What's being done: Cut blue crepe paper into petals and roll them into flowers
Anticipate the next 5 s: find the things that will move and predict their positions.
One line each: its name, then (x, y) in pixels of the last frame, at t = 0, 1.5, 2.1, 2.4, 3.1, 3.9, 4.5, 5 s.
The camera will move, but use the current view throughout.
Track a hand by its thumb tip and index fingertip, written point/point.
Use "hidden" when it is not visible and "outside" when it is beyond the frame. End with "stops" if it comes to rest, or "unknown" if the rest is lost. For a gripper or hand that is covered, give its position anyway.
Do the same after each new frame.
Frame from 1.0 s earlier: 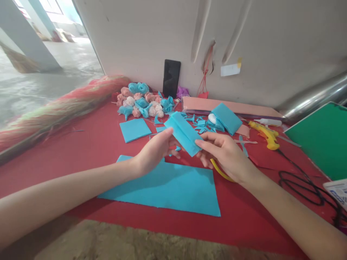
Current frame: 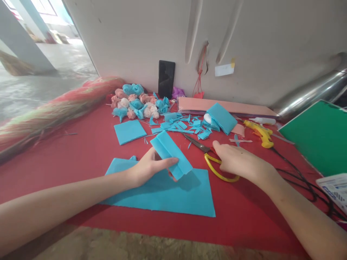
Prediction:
folded blue crepe paper piece: (171, 155) (143, 109) (145, 115) (142, 110) (142, 111) (146, 113) (146, 114) (143, 112)
scissors with red and yellow handles: (208, 151) (194, 145) (192, 147) (190, 149) (191, 146) (190, 149) (188, 151) (187, 153)
left hand: (181, 160)/(178, 169) (143, 108)/(145, 111) (147, 112)/(150, 121) (144, 108)/(146, 113) (143, 109)/(142, 118) (150, 111)/(153, 119) (155, 116)/(152, 121) (154, 116)/(150, 116)
right hand: (214, 159)/(217, 156) (205, 167)/(175, 162) (195, 164)/(172, 166) (195, 169)/(171, 174) (196, 161)/(173, 163) (184, 159)/(170, 165) (179, 159)/(169, 165) (178, 160)/(168, 167)

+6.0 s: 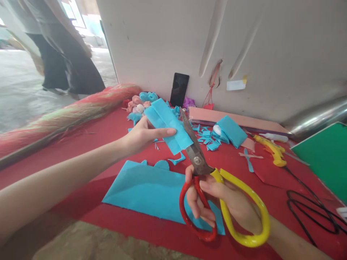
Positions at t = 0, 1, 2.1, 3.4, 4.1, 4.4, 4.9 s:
folded blue crepe paper piece: (168, 126) (171, 133) (173, 134) (175, 140) (177, 146) (176, 146) (176, 151)
left hand: (177, 131)/(178, 126) (173, 130)/(175, 133) (177, 133)/(179, 126) (180, 142)/(181, 142) (180, 147)/(183, 146) (180, 149)/(183, 147) (182, 155)/(181, 156)
right hand: (197, 181)/(189, 186) (198, 177)/(188, 182) (194, 171)/(186, 179) (192, 174)/(188, 185) (193, 171)/(187, 188) (196, 171)/(189, 197) (197, 163)/(200, 208)

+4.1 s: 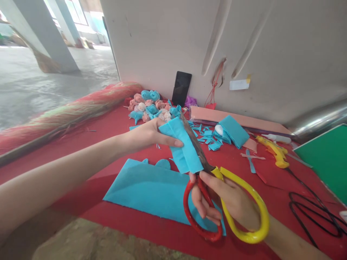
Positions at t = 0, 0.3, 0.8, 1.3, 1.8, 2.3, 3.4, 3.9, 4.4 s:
folded blue crepe paper piece: (179, 144) (179, 145) (179, 150) (185, 149) (190, 166) (190, 163) (198, 159) (204, 157) (203, 165)
scissors with red and yellow handles: (207, 169) (206, 169) (204, 163) (219, 164) (220, 167) (222, 172) stops
narrow blue crepe paper strip: hidden hidden hidden (196, 149) (205, 159) hidden (225, 134) stops
left hand: (183, 145)/(186, 144) (183, 147)/(186, 146) (184, 154)/(183, 155) (190, 148)/(188, 151) (198, 163)/(192, 164) (198, 160)/(193, 161) (198, 158)/(193, 166) (193, 152)/(197, 150) (195, 148)/(197, 150)
right hand: (196, 170)/(189, 188) (199, 171)/(191, 197) (200, 162)/(203, 208) (223, 172)/(227, 175) (198, 168)/(194, 158) unknown

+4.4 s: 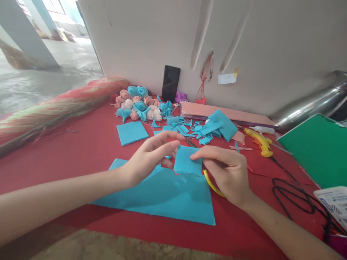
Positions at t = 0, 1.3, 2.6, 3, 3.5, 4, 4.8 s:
folded blue crepe paper piece: (188, 160) (188, 156) (188, 163) (194, 149) (188, 160) (192, 166) (197, 164)
left hand: (180, 143)/(182, 145) (189, 164)/(187, 167) (182, 165)/(186, 163) (184, 152)/(190, 158) (182, 154)/(187, 167) (179, 159)/(187, 172) (184, 165)/(181, 159)
right hand: (202, 158)/(191, 160) (196, 163)/(196, 162) (191, 170)/(187, 171) (193, 152)/(192, 162) (185, 166)/(183, 171) (190, 171)/(194, 180) (199, 171)/(216, 183)

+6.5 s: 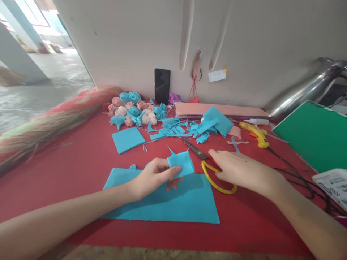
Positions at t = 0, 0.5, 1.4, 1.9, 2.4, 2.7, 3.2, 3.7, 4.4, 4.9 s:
folded blue crepe paper piece: (181, 164) (169, 146) (165, 128) (166, 133) (165, 131) (165, 131) (166, 130) (167, 132) (171, 140) (175, 141)
scissors with red and yellow handles: (205, 158) (203, 155) hidden hidden (190, 162) (190, 163) (191, 164) (189, 163) (187, 162) (196, 147)
left hand: (185, 168)/(179, 185) (171, 148)/(169, 167) (169, 129)/(169, 149) (172, 134)/(174, 152) (171, 133)/(173, 151) (169, 132)/(173, 150) (170, 131)/(172, 150) (172, 134)/(172, 155) (177, 140)/(175, 157) (182, 144)/(177, 162)
right hand: (222, 169)/(215, 165) (210, 162)/(210, 164) unknown

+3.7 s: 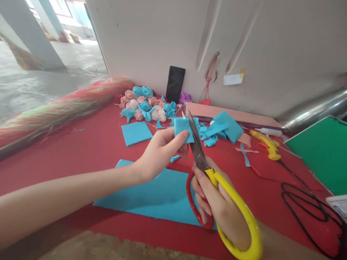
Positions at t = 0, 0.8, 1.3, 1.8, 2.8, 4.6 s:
folded blue crepe paper piece: (184, 129) (186, 138) (190, 140) (186, 126) (185, 130) (187, 124)
scissors with red and yellow handles: (202, 165) (200, 163) (211, 148) (217, 152) (204, 161) (208, 161)
left hand: (189, 132)/(187, 153) (192, 139)/(187, 156) (197, 144)/(189, 162) (192, 128)/(187, 152) (191, 133)/(186, 156) (190, 127)/(178, 147)

